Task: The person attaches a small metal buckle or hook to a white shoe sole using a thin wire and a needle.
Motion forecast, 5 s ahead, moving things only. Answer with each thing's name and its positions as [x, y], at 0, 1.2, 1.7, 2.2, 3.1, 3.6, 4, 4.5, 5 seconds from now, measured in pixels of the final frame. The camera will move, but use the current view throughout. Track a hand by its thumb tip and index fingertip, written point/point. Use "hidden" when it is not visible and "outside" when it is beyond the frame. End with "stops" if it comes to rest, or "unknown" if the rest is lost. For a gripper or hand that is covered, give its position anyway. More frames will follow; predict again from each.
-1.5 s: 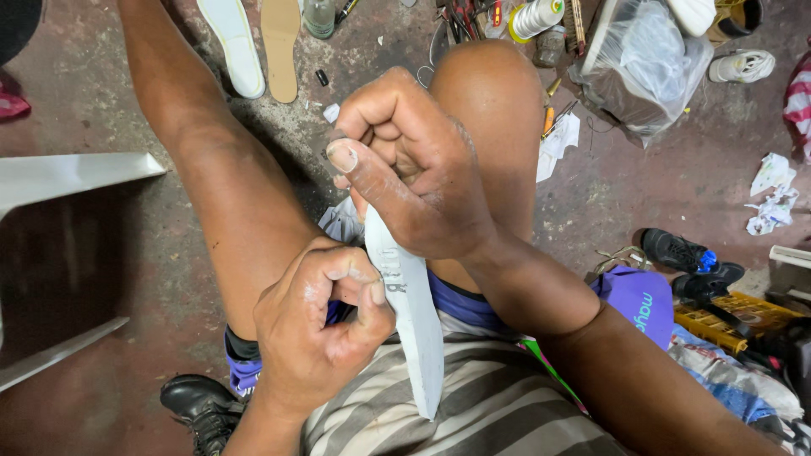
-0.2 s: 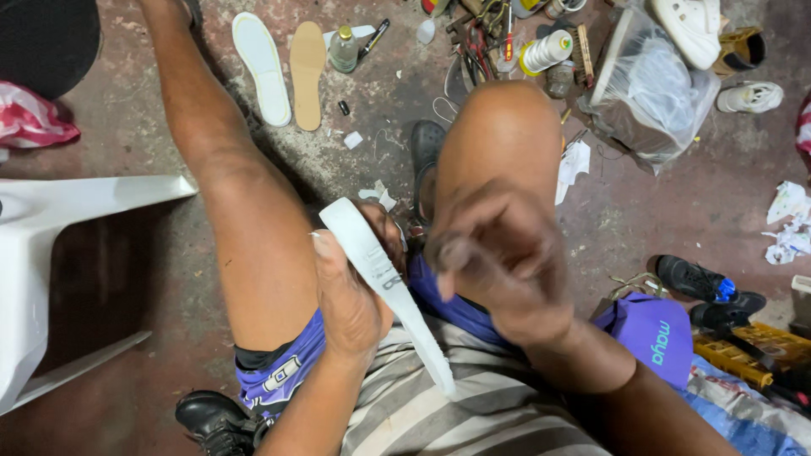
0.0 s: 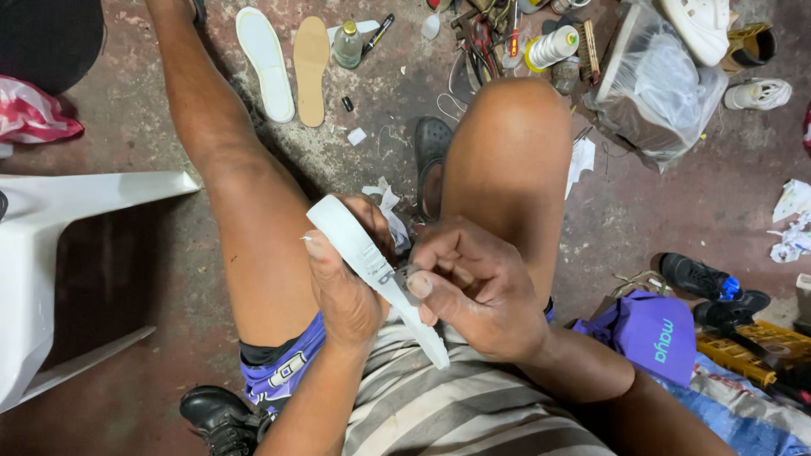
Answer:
white rubber shoe sole: [379, 277] [370, 269] stops
metal razor blade: [408, 277] [386, 271] [382, 268] stops
right hand: [419, 284]/[422, 275] [395, 278]/[400, 269] [392, 273]/[397, 269] [391, 269]/[396, 266] [387, 270]/[392, 265] [392, 273]/[393, 267] [390, 270]/[394, 266] stops

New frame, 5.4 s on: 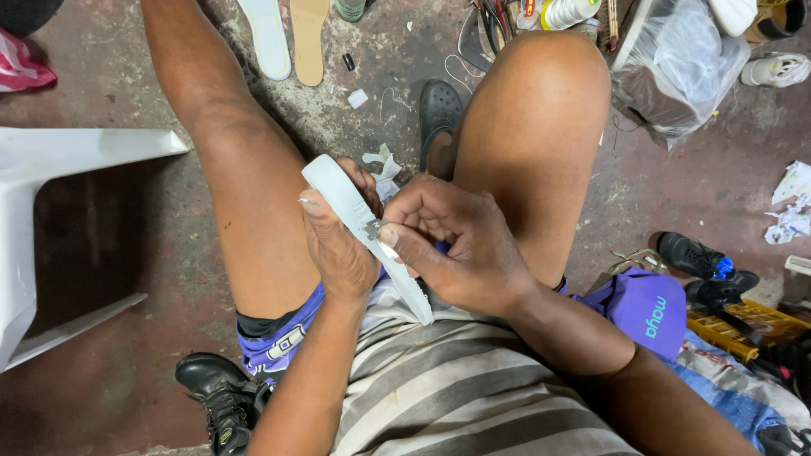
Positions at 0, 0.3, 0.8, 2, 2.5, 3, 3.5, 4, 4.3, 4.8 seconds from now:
white rubber shoe sole: [367, 233] [369, 235] [370, 238] [397, 252] [401, 248] [412, 244] [415, 246] [404, 243] stops
metal razor blade: [379, 232] [379, 232] [379, 232] [358, 131] [353, 120] [351, 113] [339, 117] [340, 119] [341, 121] [349, 119]
left hand: [301, 207]/[354, 179] [304, 204]/[357, 181] [304, 201]/[363, 182] [336, 188]/[397, 189] [350, 228]/[335, 225] [373, 250]/[381, 223] [375, 243]/[367, 224] [383, 230]/[361, 229] stops
right hand: [388, 237]/[394, 234] [386, 236]/[394, 232] [387, 234]/[395, 229] [364, 131]/[372, 126] [361, 123]/[364, 113] [359, 115]/[365, 111] [352, 122]/[363, 121] [353, 122]/[365, 121] [354, 121]/[368, 122] [360, 118]/[371, 119]

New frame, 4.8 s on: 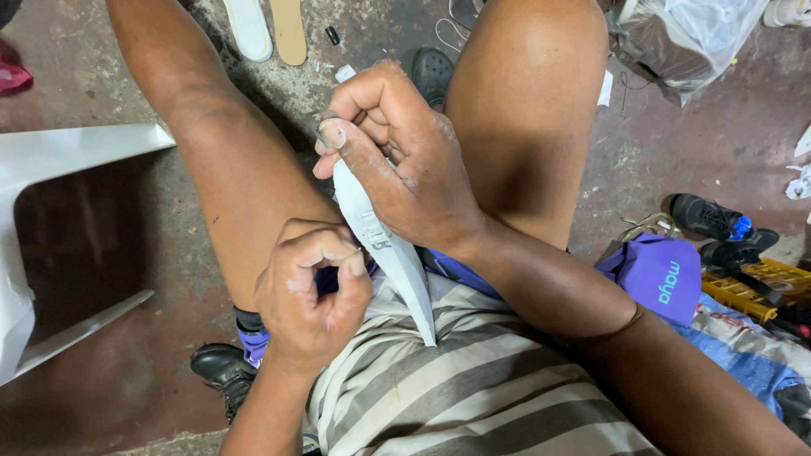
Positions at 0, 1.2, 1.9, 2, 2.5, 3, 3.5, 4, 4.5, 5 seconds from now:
metal razor blade: [323, 130] [310, 133] [336, 115] [335, 110] [442, 200] [422, 215] [425, 219] [420, 216] [416, 213] [418, 222]
left hand: [365, 245]/[348, 239] [362, 238]/[349, 238] [402, 258]/[357, 174] [417, 255]/[369, 162] [418, 251]/[367, 152] [420, 252]/[369, 157] [415, 252]/[364, 159] [413, 250]/[363, 159] [412, 252]/[366, 160] [400, 258]/[371, 167]
right hand: [333, 129]/[347, 128] [325, 138]/[341, 133] [344, 113]/[356, 110] [352, 104]/[361, 100] [458, 199]/[455, 190] [431, 221]/[440, 208] [431, 219]/[440, 212] [428, 222]/[436, 214] [425, 219]/[431, 211] [427, 224]/[432, 219]

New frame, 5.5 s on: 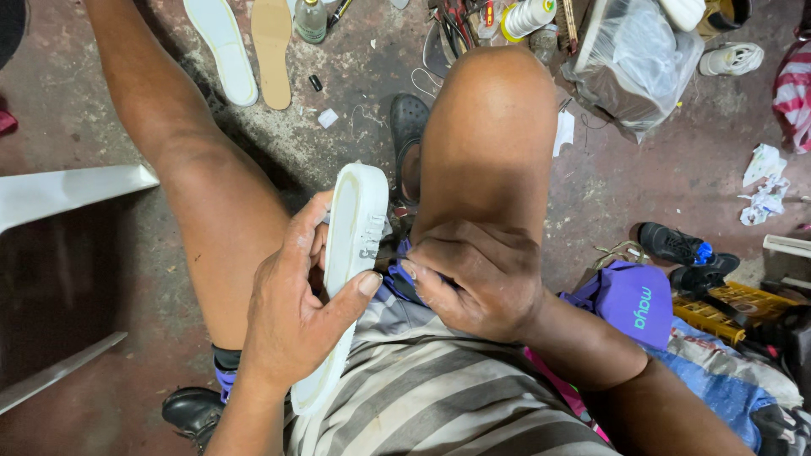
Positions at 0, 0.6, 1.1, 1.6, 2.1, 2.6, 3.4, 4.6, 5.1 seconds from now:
white rubber shoe sole: [348, 275] [349, 265] [355, 259] [355, 257] [359, 251] stops
metal razor blade: [400, 262] [385, 260] [389, 248] [389, 236] [387, 232] [387, 234] [391, 231] stops
left hand: [374, 277]/[333, 189] [374, 269]/[327, 178] [377, 263]/[322, 182] [386, 258]/[317, 183] [392, 262]/[309, 182] [389, 260]/[309, 183] [381, 258]/[318, 178] [384, 265]/[327, 177] [381, 268]/[325, 176]
right hand: [412, 262]/[421, 251] [405, 265]/[413, 253] [400, 255]/[418, 243] [394, 243]/[412, 236] [389, 245]/[406, 239] [392, 245]/[409, 240] [394, 246]/[410, 238] [401, 244]/[413, 238] [401, 242]/[414, 238]

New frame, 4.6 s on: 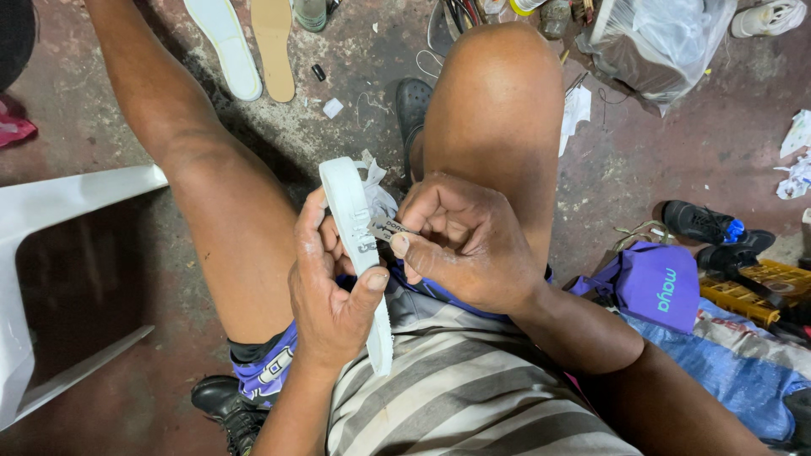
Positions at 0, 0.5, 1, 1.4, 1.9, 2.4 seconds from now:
white rubber shoe sole: [362, 257] [362, 257] [363, 257] [378, 263] [404, 271] [410, 268]
metal razor blade: [388, 231] [387, 230] [389, 233] [420, 179] [376, 124] [359, 130]
left hand: [383, 268]/[326, 185] [380, 271]/[324, 184] [382, 271]/[329, 184] [390, 280]/[359, 187] [385, 263]/[350, 221] [384, 258]/[373, 250]
right hand: [400, 246]/[411, 240] [399, 245]/[412, 240] [400, 247]/[411, 243] [434, 192]/[442, 184] [382, 142]/[395, 137] [375, 146]/[393, 140]

